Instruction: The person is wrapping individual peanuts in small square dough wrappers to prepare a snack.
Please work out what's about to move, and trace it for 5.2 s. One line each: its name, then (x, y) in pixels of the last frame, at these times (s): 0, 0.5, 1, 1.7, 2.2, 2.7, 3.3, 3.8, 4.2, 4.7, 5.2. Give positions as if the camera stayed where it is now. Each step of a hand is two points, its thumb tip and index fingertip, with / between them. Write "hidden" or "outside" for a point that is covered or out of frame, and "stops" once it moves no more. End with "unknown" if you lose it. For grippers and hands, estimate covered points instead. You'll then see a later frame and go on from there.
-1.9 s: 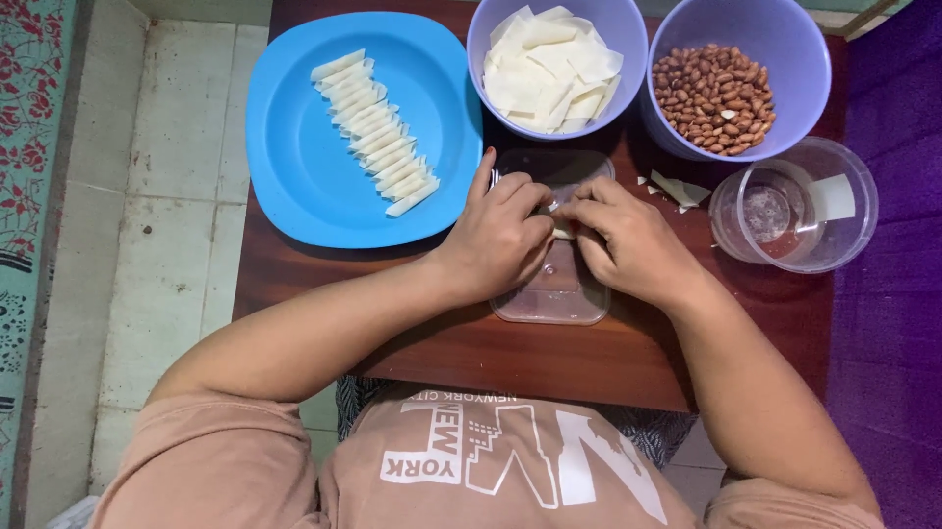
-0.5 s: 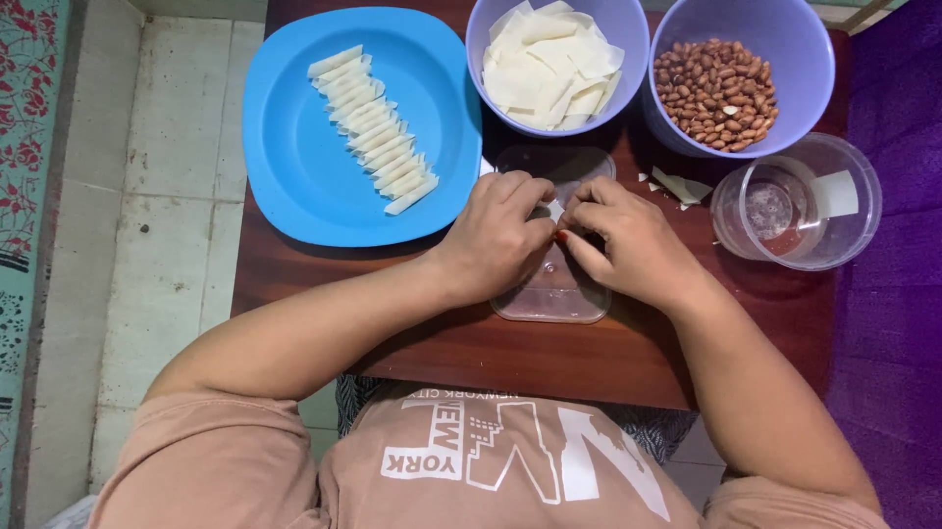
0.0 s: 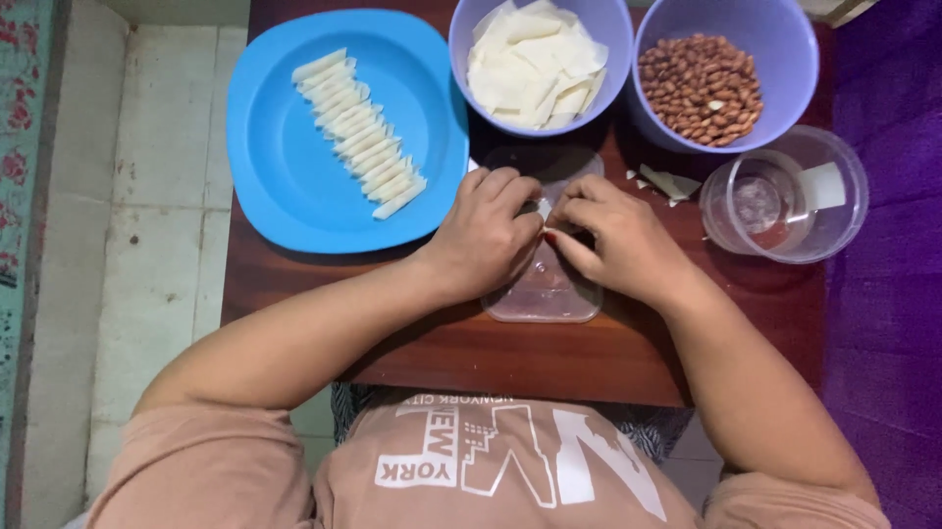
rolled dough wrapper with peanut filling: (543, 213) (544, 211) (550, 206) (545, 210) (546, 209) (547, 212) (550, 220) (550, 242) (561, 232) (555, 238) (543, 244)
left hand: (546, 219)/(532, 222) (550, 220)/(538, 219) (558, 219)/(544, 222) (547, 215)/(536, 217) (548, 215)/(540, 213) (544, 214)/(537, 211) (545, 223)/(538, 220) (535, 247)/(532, 254) (541, 237)/(562, 224) (541, 248)/(545, 243) (538, 251)/(539, 244)
right hand: (556, 240)/(564, 229) (560, 238)/(561, 222) (563, 235)/(569, 230) (561, 235)/(559, 217) (561, 234)/(559, 218) (561, 228)/(562, 216) (559, 227)/(555, 215) (556, 239)/(545, 235) (560, 240)/(560, 240) stops

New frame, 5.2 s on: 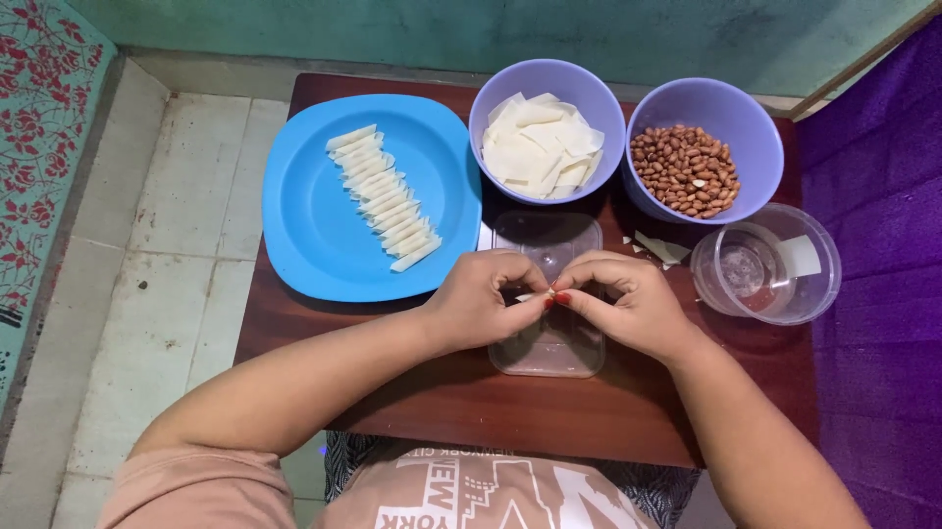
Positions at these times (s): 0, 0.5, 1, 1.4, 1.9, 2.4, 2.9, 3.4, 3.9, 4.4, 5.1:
rolled dough wrapper with peanut filling: (545, 295) (542, 295) (543, 294) (543, 295) (539, 290) (409, 244) (416, 250) stops
left hand: (540, 302)/(541, 296) (540, 301)/(539, 296) (538, 300)/(539, 296) (537, 301)/(538, 296) (530, 302)/(531, 301) (404, 236)/(416, 231) (410, 254)/(417, 247) (413, 257)/(418, 254) (410, 251)/(420, 243) (408, 245)/(425, 238) (413, 255)/(432, 239)
right hand: (564, 298)/(560, 297) (559, 301)/(555, 293) (561, 297)/(556, 293) (561, 297)/(556, 294) (553, 297)/(550, 290) (549, 286)/(548, 281) (550, 283)/(548, 281) (545, 286)/(546, 284) stops

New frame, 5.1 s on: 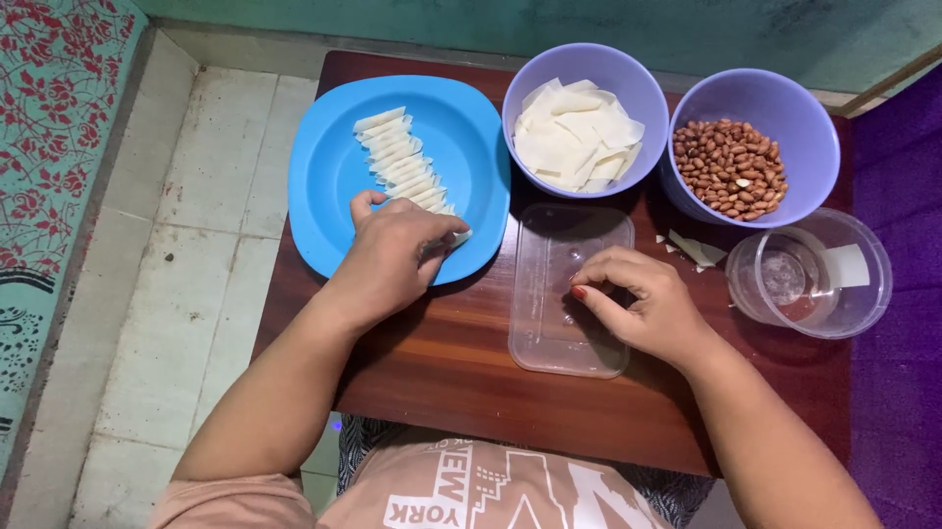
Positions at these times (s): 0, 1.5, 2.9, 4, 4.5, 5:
left hand: (443, 247)/(464, 232) (433, 245)/(462, 221) (436, 246)/(437, 252) (437, 246)/(445, 248) (439, 247)/(452, 248) (462, 245)/(468, 240)

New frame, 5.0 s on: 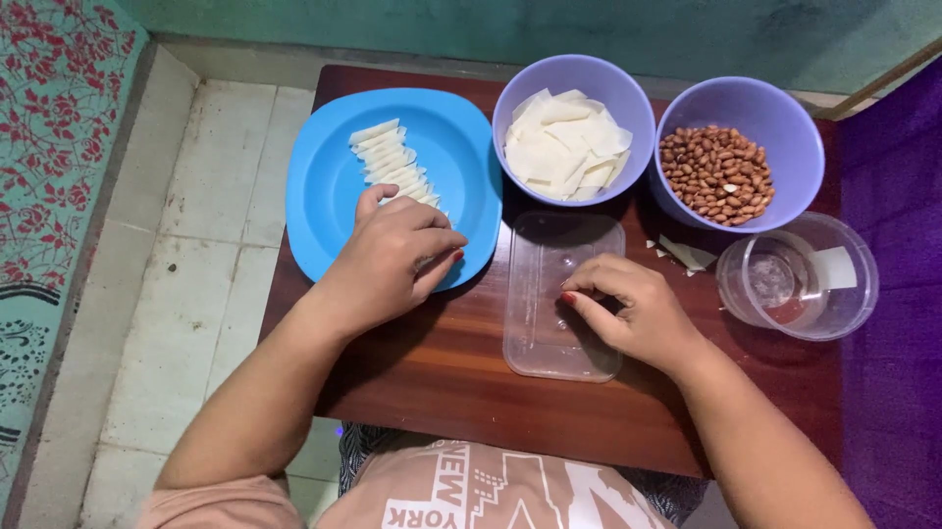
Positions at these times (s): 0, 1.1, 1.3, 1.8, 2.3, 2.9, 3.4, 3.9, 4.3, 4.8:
square dough wrapper: hidden (559, 243) (561, 294) (561, 297) (569, 294) (562, 288) (562, 290) (564, 296) (567, 295) (574, 291)
left hand: (452, 250)/(458, 246) (550, 232)/(559, 227) (559, 278)/(565, 280) (542, 286)/(555, 264) (542, 301)/(558, 298) (552, 326)/(560, 317) (539, 309)/(543, 300) (532, 320)/(538, 310) (533, 314)/(542, 303) (549, 332)/(555, 309)
right hand: (570, 294)/(568, 292) (587, 291)/(584, 267) (581, 299)/(586, 244) (591, 296)/(581, 253) (609, 280)/(579, 273) (610, 283)/(579, 286) (610, 288)/(582, 290) (610, 280)/(584, 287) (622, 289)/(590, 282) (809, 221)/(802, 191)

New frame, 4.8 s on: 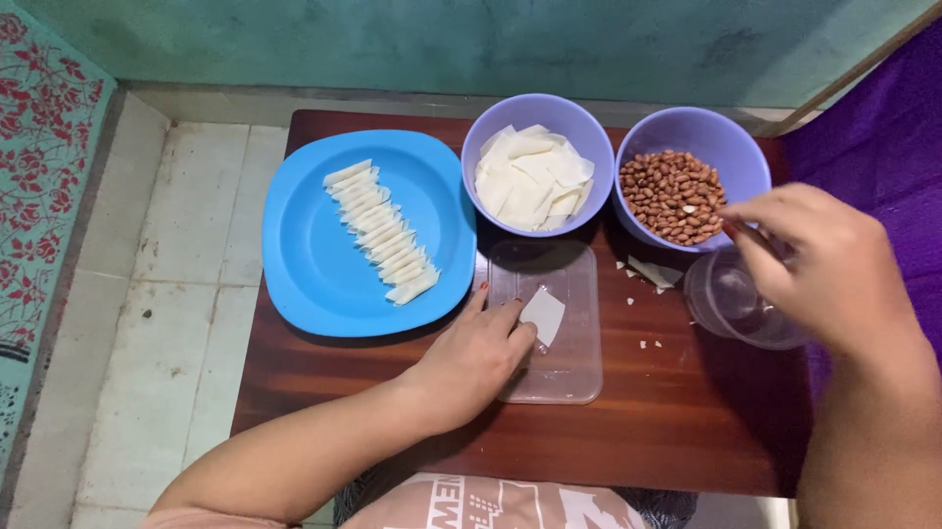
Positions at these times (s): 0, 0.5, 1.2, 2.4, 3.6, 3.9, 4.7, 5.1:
left hand: (521, 355)/(525, 333) (514, 349)/(521, 330) (525, 366)/(521, 332) (524, 328)/(524, 301) (529, 328)/(526, 317) (534, 327)/(527, 317) stops
right hand: (745, 235)/(736, 209) (680, 211)/(669, 197) (664, 221)/(656, 200) (552, 329)/(550, 323) (545, 324)/(551, 326) (545, 317)/(547, 320) (549, 327)/(545, 320) (554, 328)/(547, 321)

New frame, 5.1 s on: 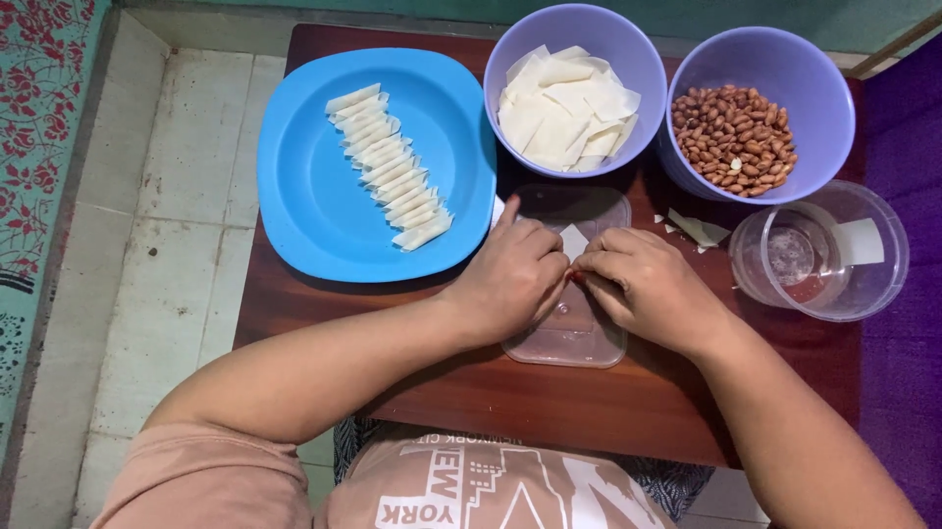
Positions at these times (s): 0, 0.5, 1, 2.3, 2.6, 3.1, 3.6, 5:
square dough wrapper: (573, 245) (573, 247) (575, 253) (575, 252) (577, 253) (579, 256) (577, 255) (578, 270)
right hand: (588, 277)/(581, 270) (585, 277)/(583, 270) (605, 261)/(586, 258) (613, 259)/(585, 259) (609, 254)/(583, 257) (608, 261)/(584, 253) (587, 279)/(588, 265) (614, 263)/(587, 265)

